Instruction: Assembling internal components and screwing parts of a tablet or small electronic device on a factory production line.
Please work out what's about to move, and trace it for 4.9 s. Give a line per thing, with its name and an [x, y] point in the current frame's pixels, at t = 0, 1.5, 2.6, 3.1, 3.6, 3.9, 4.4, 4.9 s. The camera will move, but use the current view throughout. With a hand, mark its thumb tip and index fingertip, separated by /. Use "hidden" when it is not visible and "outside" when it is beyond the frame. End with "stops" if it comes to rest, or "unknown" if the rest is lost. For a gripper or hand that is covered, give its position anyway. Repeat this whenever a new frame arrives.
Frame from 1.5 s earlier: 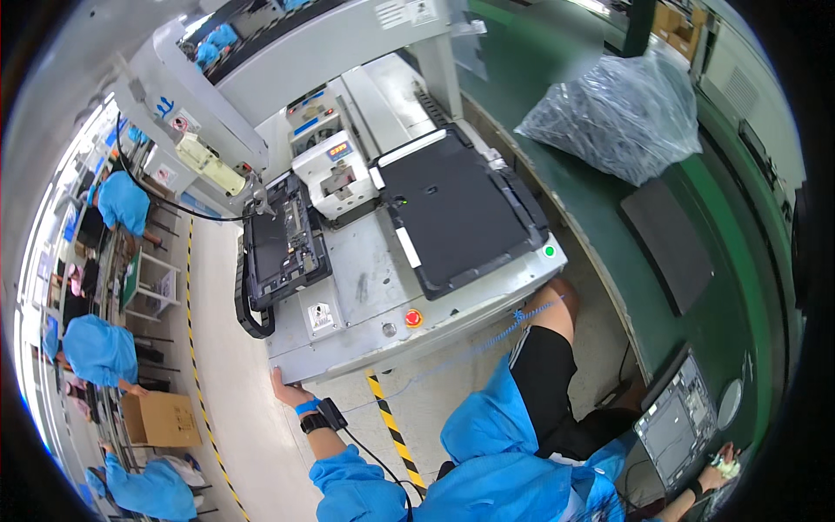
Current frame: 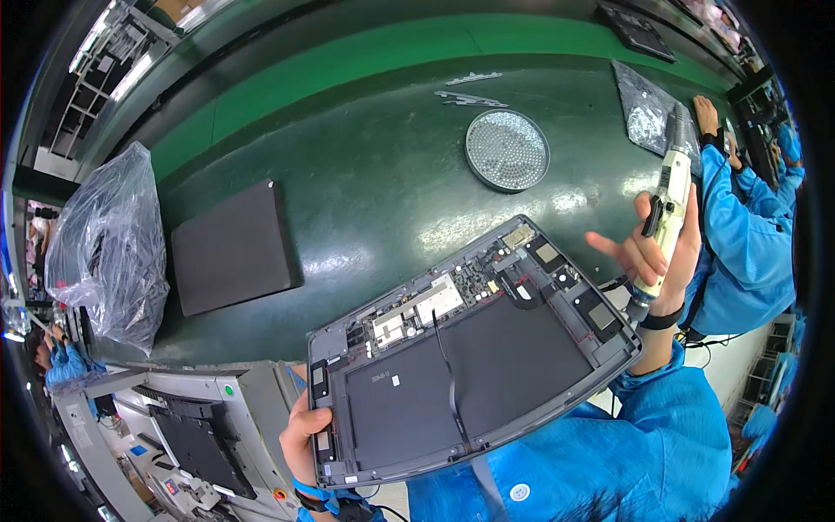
open gray tablet chassis: [463, 359] [458, 366] [445, 373] [427, 373] [390, 333] [385, 325] [410, 266] [346, 46]
cream electric screwdriver: [665, 215] [653, 221] [649, 219] [636, 201] [608, 171] [610, 183] [619, 184] [619, 184]
left hand: [315, 415]/[337, 371] [286, 429]/[319, 384] [290, 435]/[313, 388] [289, 440]/[301, 387] [298, 409]/[278, 372] [303, 406]/[283, 358] [345, 332]/[332, 293] [356, 292]/[352, 286]
right hand: [686, 189]/[642, 208] [691, 228]/[630, 194] [688, 227]/[625, 197] [673, 193]/[611, 182] [592, 177]/[599, 171] [605, 181]/[628, 168] [499, 237]/[481, 204] [405, 15]/[405, 16]

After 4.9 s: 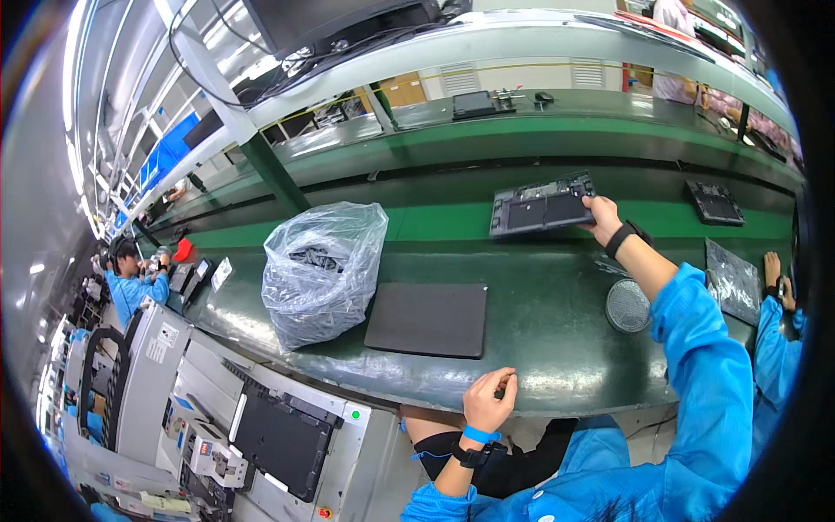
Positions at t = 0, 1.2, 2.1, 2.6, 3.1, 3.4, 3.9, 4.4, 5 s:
open gray tablet chassis: [541, 209] [503, 202] stops
bunch of gray plastic strips: hidden hidden [348, 235] [460, 201] [654, 233] [645, 258] [648, 274] stops
left hand: [513, 377]/[512, 372] [531, 390]/[524, 386] [524, 387]/[524, 386] [511, 390]/[510, 391] [502, 393]/[504, 391] [495, 391]/[497, 390] [488, 393]/[490, 390] stops
right hand: [585, 198]/[583, 197] [340, 297]/[313, 276] [329, 228]/[329, 229] [461, 191]/[454, 184] [652, 240]/[644, 228] [643, 265]/[632, 254] [634, 268]/[621, 248] [664, 302]/[674, 291] [678, 286]/[680, 284]

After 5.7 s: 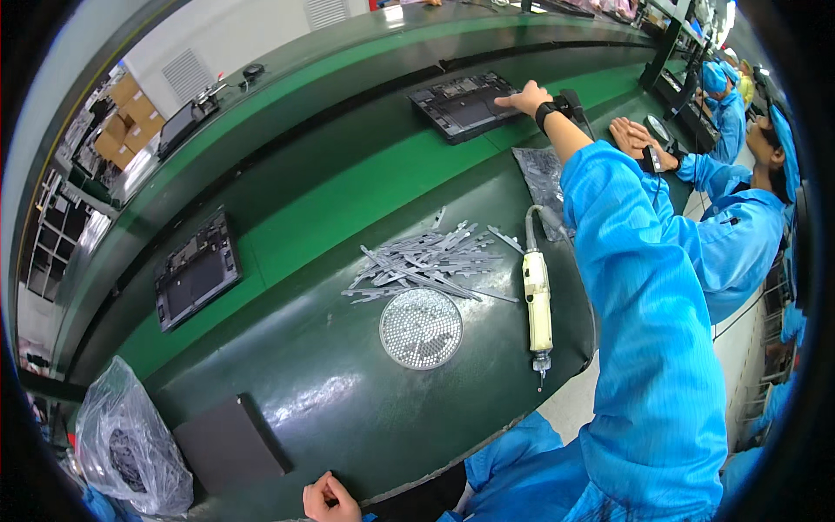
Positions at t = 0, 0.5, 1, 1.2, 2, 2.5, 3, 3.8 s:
open gray tablet chassis: [467, 106] [444, 105] [439, 347] [421, 450] [408, 460] stops
left hand: [325, 477]/[321, 482] [336, 479]/[336, 484] [359, 512]/[350, 492] [391, 520]/[355, 492] outside/[293, 520] [364, 418]/[370, 411] [379, 419]/[382, 412] [388, 416]/[378, 417]
right hand: [497, 103]/[528, 89] [487, 100]/[498, 102] [540, 318]/[522, 294] [505, 428]/[490, 398] [525, 282]/[531, 278] [436, 405]/[445, 404] [432, 396]/[445, 393] [423, 402]/[454, 384]

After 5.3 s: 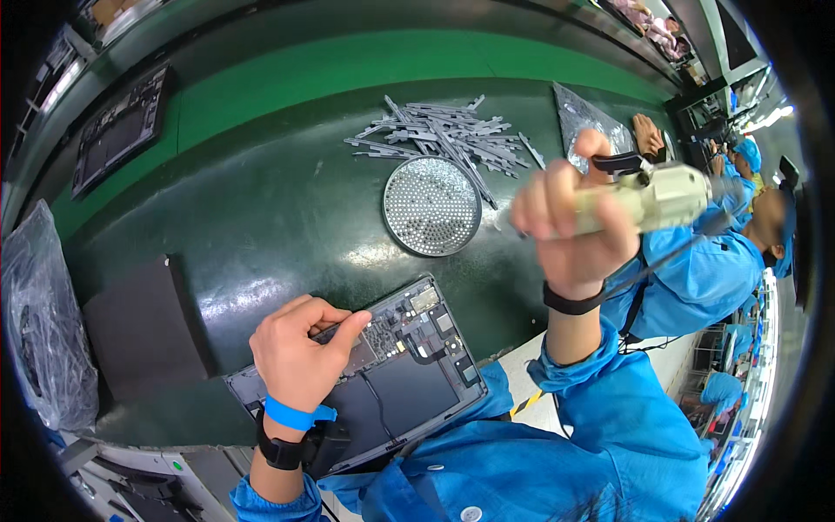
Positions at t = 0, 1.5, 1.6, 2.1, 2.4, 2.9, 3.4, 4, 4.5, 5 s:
cream electric screwdriver: [626, 205] [513, 320] [514, 321] [573, 268] [604, 228] stops
open gray tablet chassis: [372, 378] [372, 378] [372, 378] [372, 378] [372, 378] [372, 378] [338, 372] [170, 500] outside outside
single gray plastic strip: [378, 304] [379, 305] [378, 306] [349, 320] [349, 320] [349, 320] hidden hidden hidden hidden
left hand: [359, 316]/[342, 322] [367, 313]/[347, 325] [367, 313]/[347, 324] [351, 312]/[341, 321] [215, 361]/[226, 352] [309, 472]/[325, 477] [381, 417]/[383, 403] outside outside outside
right hand: [605, 189]/[588, 135] [403, 327]/[438, 269] [401, 326]/[436, 270] [562, 265]/[531, 209] [625, 209]/[601, 219] [568, 231]/[551, 226] [353, 286]/[350, 280] [145, 458]/[128, 441] [141, 485]/[131, 473] [159, 495]/[128, 475]

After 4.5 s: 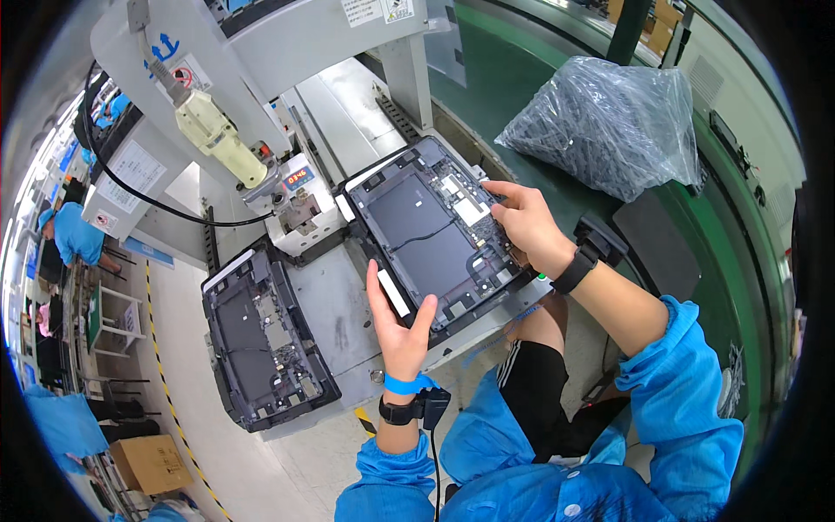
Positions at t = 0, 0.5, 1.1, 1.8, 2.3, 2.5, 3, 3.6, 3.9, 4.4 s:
open gray tablet chassis: [434, 235] [437, 240] [426, 240] [421, 241] [420, 232] [408, 232] [347, 99] stops
left hand: [432, 298]/[376, 261] [415, 309]/[365, 280] [401, 306]/[351, 265] [452, 211]/[416, 161] [434, 219]/[389, 174] [413, 220]/[380, 178] [219, 369]/[214, 368] [222, 343]/[214, 355] [223, 346]/[215, 358] [215, 331]/[215, 354]
right hand: [493, 209]/[485, 190] [506, 240]/[501, 192] [498, 261]/[502, 223] [498, 258]/[508, 220] [515, 253]/[529, 229] [509, 308]/[522, 276] [517, 343]/[528, 309] [496, 406]/[497, 389] stops

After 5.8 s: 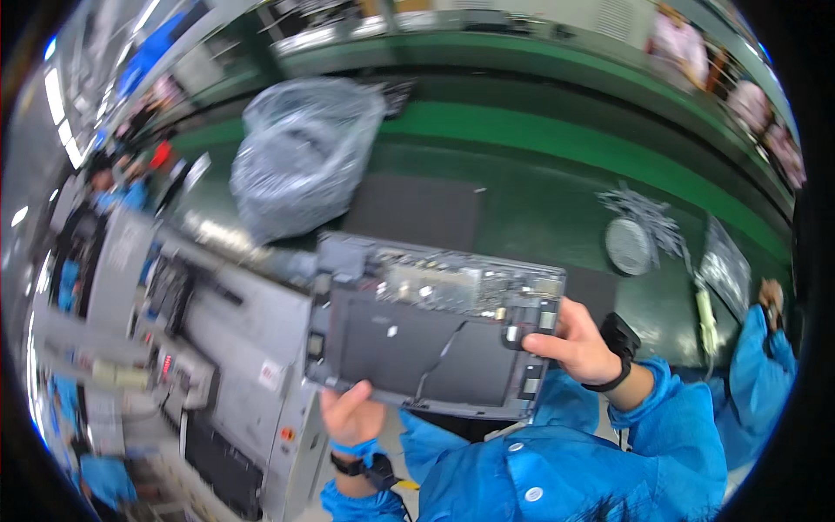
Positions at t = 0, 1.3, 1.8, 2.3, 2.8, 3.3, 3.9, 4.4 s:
open gray tablet chassis: [434, 326] [574, 276] [569, 293] [567, 294] [562, 292] [555, 310] [533, 317] [526, 315]
left hand: [367, 392]/[349, 342] [377, 377]/[329, 355] [360, 382]/[341, 370] [365, 388]/[333, 371] [375, 405]/[330, 377] [392, 421]/[334, 380] [439, 447]/[385, 383] [441, 455]/[395, 390]
right hand: [531, 342]/[519, 303] [607, 267]/[563, 239] [610, 225]/[558, 250] [619, 220]/[558, 245] [611, 225]/[559, 243] [610, 224]/[561, 240] [612, 225]/[570, 228] [610, 225]/[572, 227]

